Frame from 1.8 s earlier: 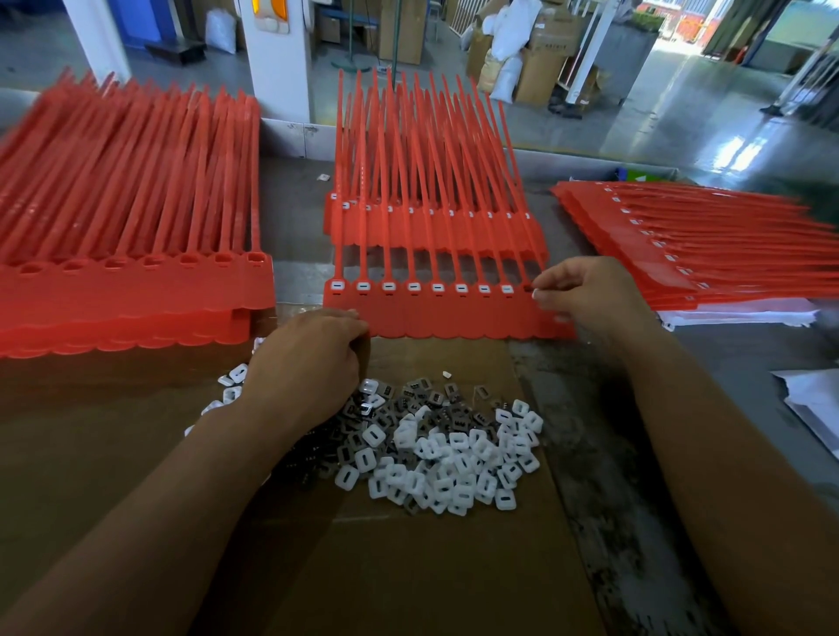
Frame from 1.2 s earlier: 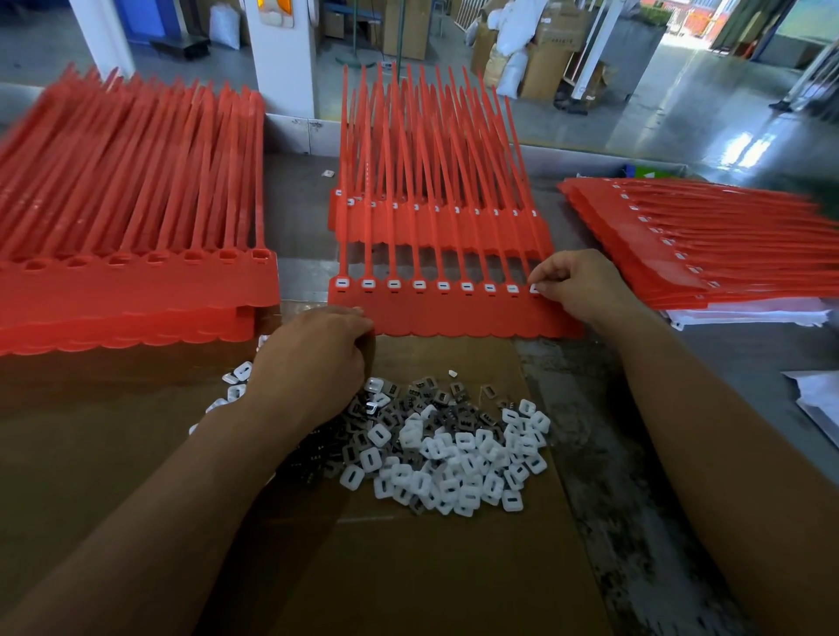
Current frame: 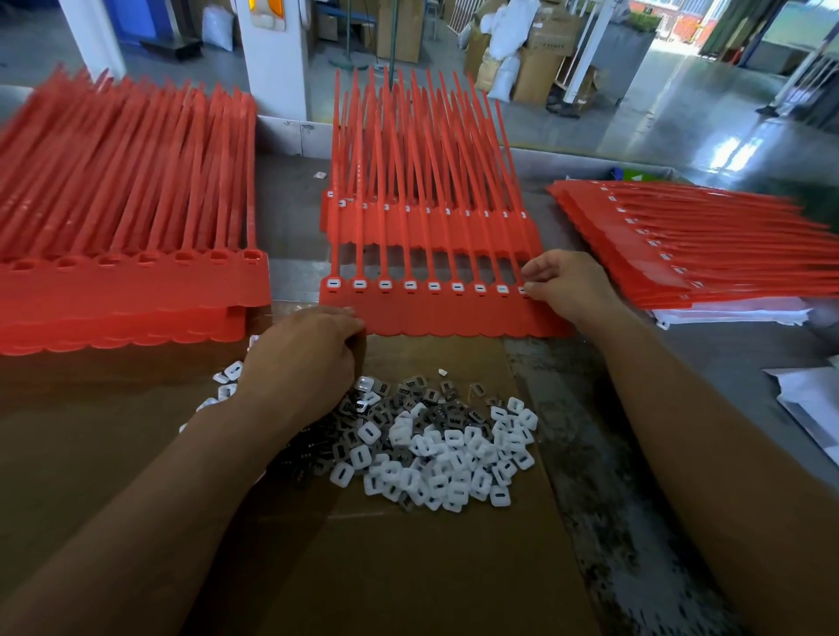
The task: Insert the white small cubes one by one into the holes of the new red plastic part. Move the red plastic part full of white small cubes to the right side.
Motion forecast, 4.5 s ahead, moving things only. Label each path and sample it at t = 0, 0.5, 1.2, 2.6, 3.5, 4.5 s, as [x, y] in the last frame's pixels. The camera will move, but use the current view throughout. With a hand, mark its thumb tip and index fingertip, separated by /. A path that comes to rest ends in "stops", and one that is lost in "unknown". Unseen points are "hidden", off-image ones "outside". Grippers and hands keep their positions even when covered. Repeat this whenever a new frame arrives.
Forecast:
red plastic seal strip: [435, 298] [435, 298] [435, 298] [435, 298] [435, 298] [446, 275]
small white plastic insert: [522, 290] [524, 288] [524, 288] [524, 288] [524, 288] [536, 236]
small white plastic insert: hidden hidden [497, 341] [545, 289] [544, 287] [566, 230]
right hand: [522, 285]/[520, 272] [501, 409]/[487, 391] [493, 340]/[482, 335] [541, 291]/[539, 287] [537, 289]/[549, 278] [543, 276]/[550, 249]

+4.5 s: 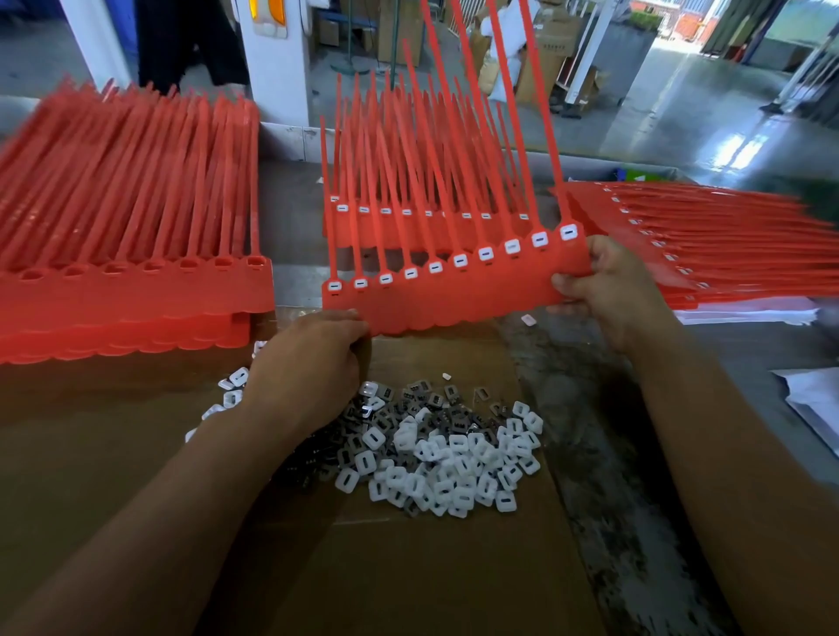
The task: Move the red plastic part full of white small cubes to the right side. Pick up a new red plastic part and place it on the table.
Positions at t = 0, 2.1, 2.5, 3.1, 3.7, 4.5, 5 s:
red plastic seal strip: [448, 279] [427, 216] stops
red plastic seal strip: [134, 275] [134, 275] [55, 274] [88, 273] [388, 243] [457, 303] [455, 310]
small white plastic insert: [539, 239] [514, 214] [514, 214] [514, 214] hidden hidden hidden
small white plastic insert: [569, 232] [537, 220] stops
right hand: [546, 278]/[553, 251] [403, 233]/[403, 250] [210, 292]/[265, 295] [279, 266]/[263, 244] [503, 261]/[494, 225] [553, 326]/[565, 284] [558, 322]/[571, 303]

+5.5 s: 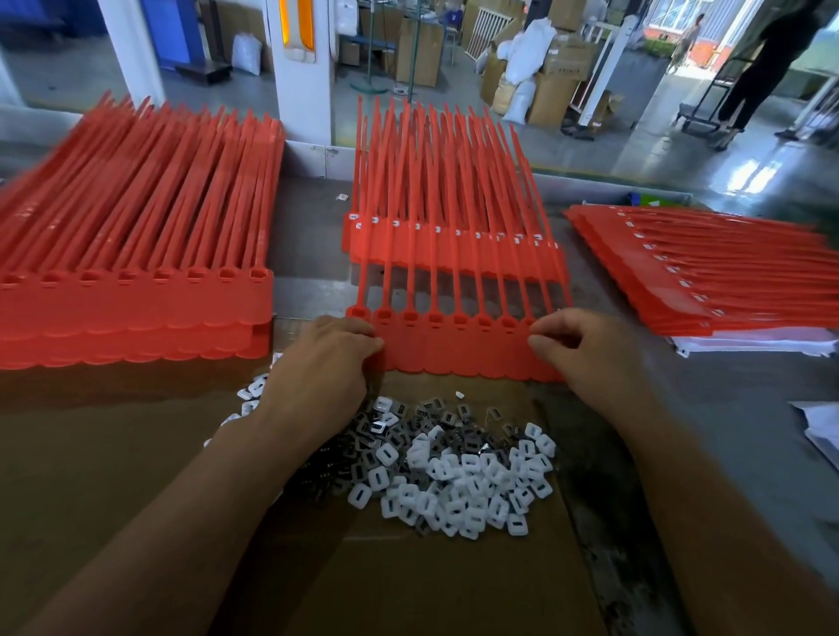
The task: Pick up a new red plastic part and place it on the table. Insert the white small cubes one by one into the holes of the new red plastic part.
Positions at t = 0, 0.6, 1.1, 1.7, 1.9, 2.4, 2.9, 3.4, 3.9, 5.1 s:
small dark metal clip: hidden hidden [493, 414] [431, 324] [375, 307] [359, 319] stops
left hand: [347, 348]/[383, 322] [348, 350]/[382, 333] [353, 349]/[384, 330] [369, 349]/[383, 344] [370, 351]/[387, 346] [368, 352]/[385, 343] [372, 350]/[382, 347] [371, 348]/[389, 340] stops
right hand: [526, 336]/[522, 330] [483, 413]/[491, 410] [484, 417]/[491, 410] [431, 322]/[429, 322] [379, 304]/[371, 309] [366, 314]/[363, 316] [365, 309]/[359, 311] [365, 316]/[353, 313] [423, 390]/[420, 383] [444, 398]/[427, 396]

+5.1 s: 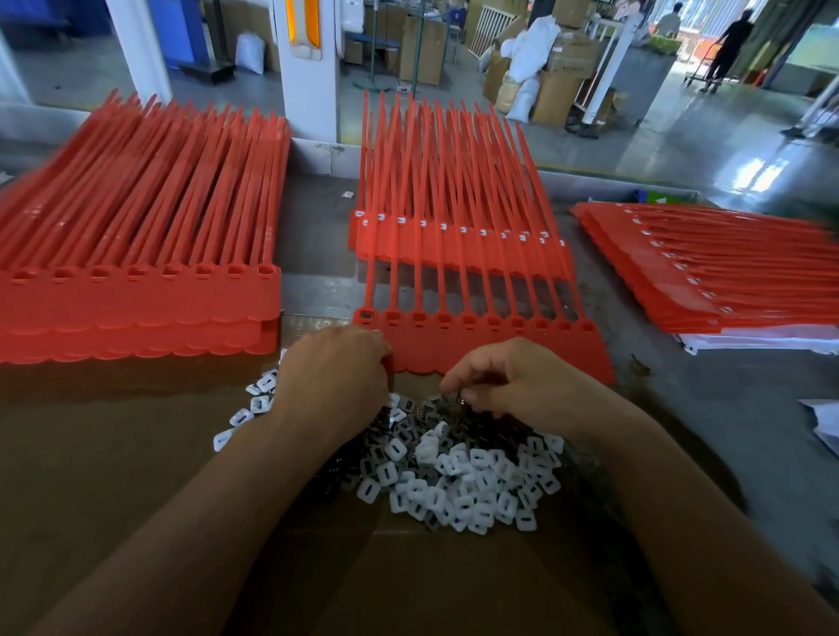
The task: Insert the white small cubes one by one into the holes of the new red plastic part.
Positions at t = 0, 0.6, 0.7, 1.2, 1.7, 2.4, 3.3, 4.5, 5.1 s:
small dark metal clip: hidden [454, 401] [457, 396] [407, 307] [391, 315] stops
right hand: [451, 394]/[435, 392] [454, 402]/[446, 402] [454, 398]/[449, 395] [405, 304]/[400, 302] [390, 311]/[380, 312] [388, 311]/[389, 306] [408, 410]/[417, 404] [422, 380]/[415, 378] [404, 348]/[407, 354]

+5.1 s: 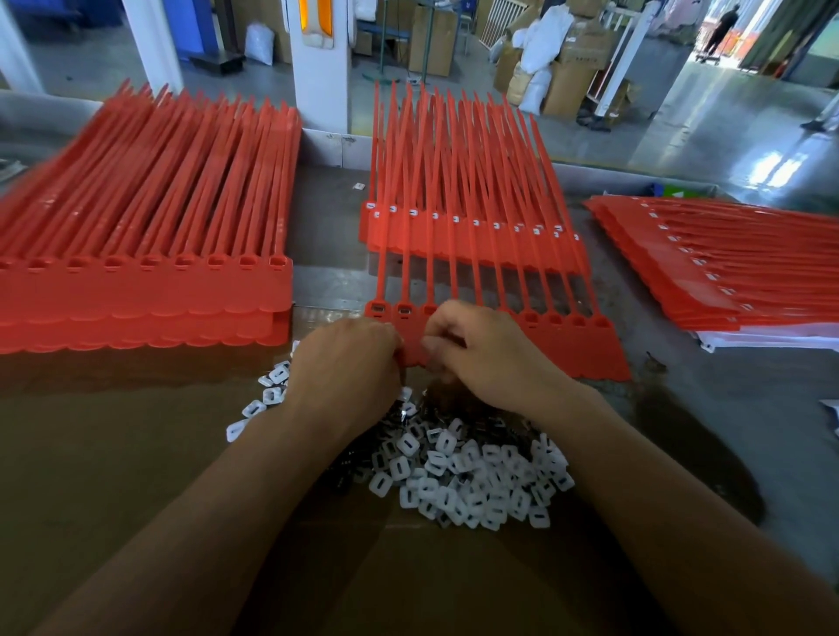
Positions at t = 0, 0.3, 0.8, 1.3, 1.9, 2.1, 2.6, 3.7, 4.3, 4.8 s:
small dark metal clip: hidden [447, 311] [428, 311] stops
small dark metal clip: hidden hidden hidden hidden hidden hidden [423, 394] [458, 312] stops
right hand: [416, 342]/[420, 348] [445, 320]/[443, 306] [431, 303]/[418, 301] [425, 312]/[428, 308] [430, 313]/[422, 297] [422, 341]/[415, 324] [421, 397]/[412, 390] [457, 316]/[449, 311] [457, 305]/[449, 310] [453, 312]/[445, 307]

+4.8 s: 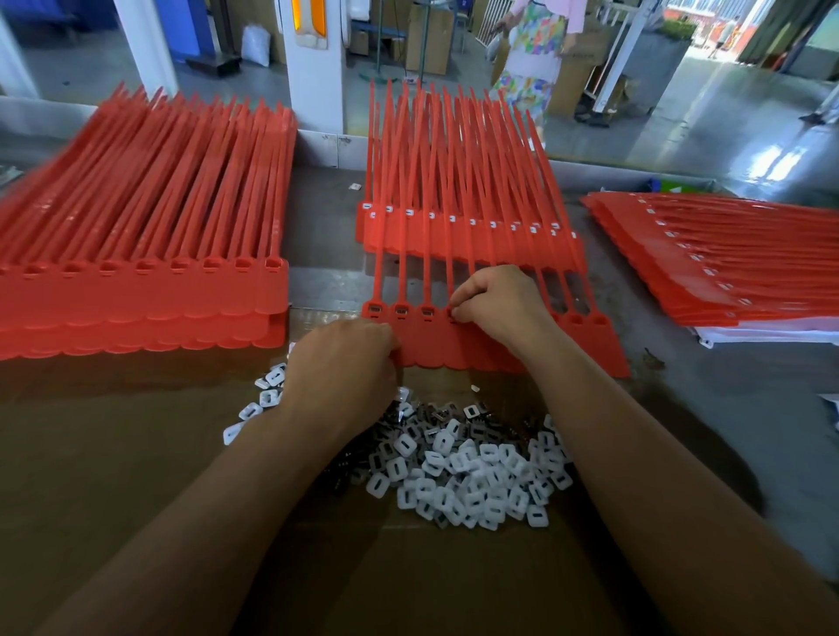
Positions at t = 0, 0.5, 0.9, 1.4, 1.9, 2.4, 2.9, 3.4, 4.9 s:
small dark metal clip: hidden hidden hidden hidden hidden hidden [475, 394] [493, 318] [479, 311]
right hand: [450, 311]/[442, 306] [446, 310]/[442, 308] [444, 390]/[445, 381] [451, 406]/[459, 402] [472, 389]/[470, 389] [464, 411]/[456, 402] [468, 388]/[466, 393] [485, 311]/[487, 317] [474, 303]/[477, 300]

